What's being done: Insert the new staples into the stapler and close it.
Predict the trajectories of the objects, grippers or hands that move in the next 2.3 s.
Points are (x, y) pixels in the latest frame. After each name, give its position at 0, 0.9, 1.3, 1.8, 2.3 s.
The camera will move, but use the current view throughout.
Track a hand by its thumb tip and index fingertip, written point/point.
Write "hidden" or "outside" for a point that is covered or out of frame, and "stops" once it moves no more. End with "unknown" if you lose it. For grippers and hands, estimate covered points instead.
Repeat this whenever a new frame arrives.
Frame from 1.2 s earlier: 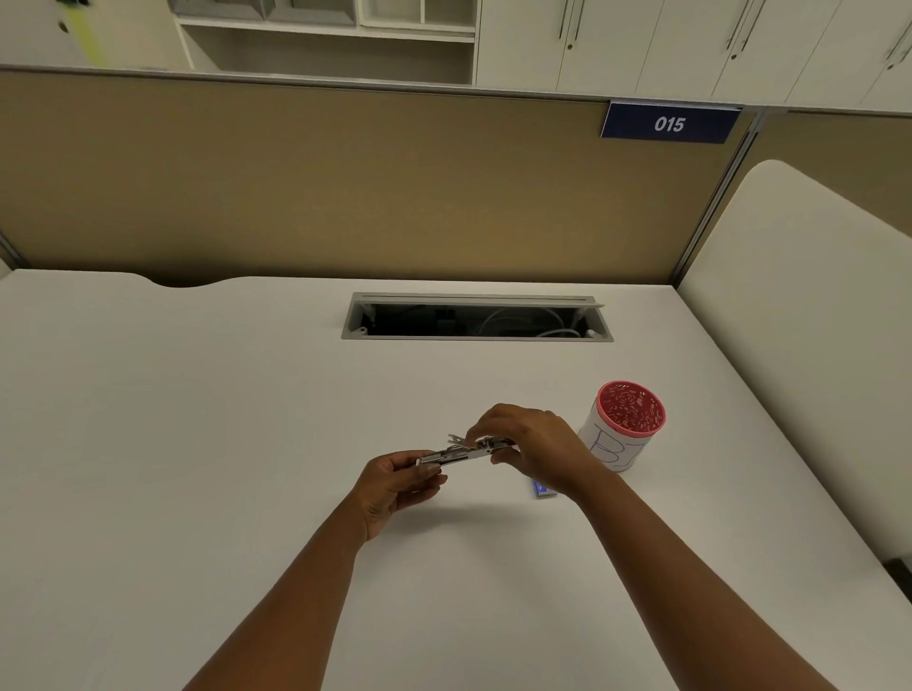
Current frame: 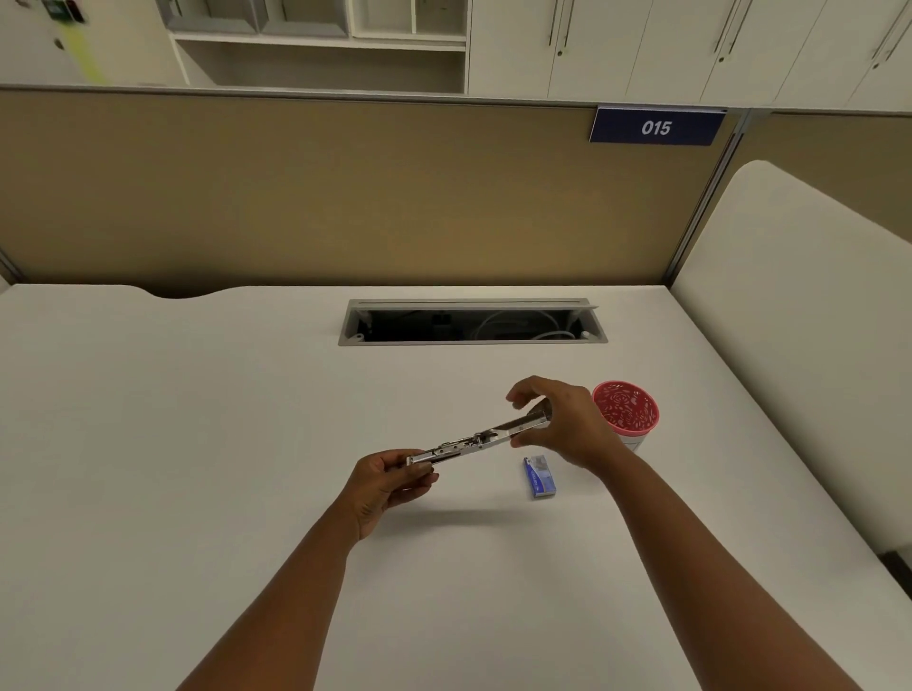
silver metal stapler: (476, 440) (470, 463) (467, 462) (463, 465) (465, 456)
left hand: (428, 468)/(430, 457) (453, 464)/(457, 471) (458, 476)/(457, 429) (451, 474)/(452, 456) (443, 470)/(442, 439)
right hand: (511, 443)/(508, 403) (454, 488)/(464, 410) (452, 478)/(450, 451) (449, 478)/(444, 456) (470, 472)/(464, 453)

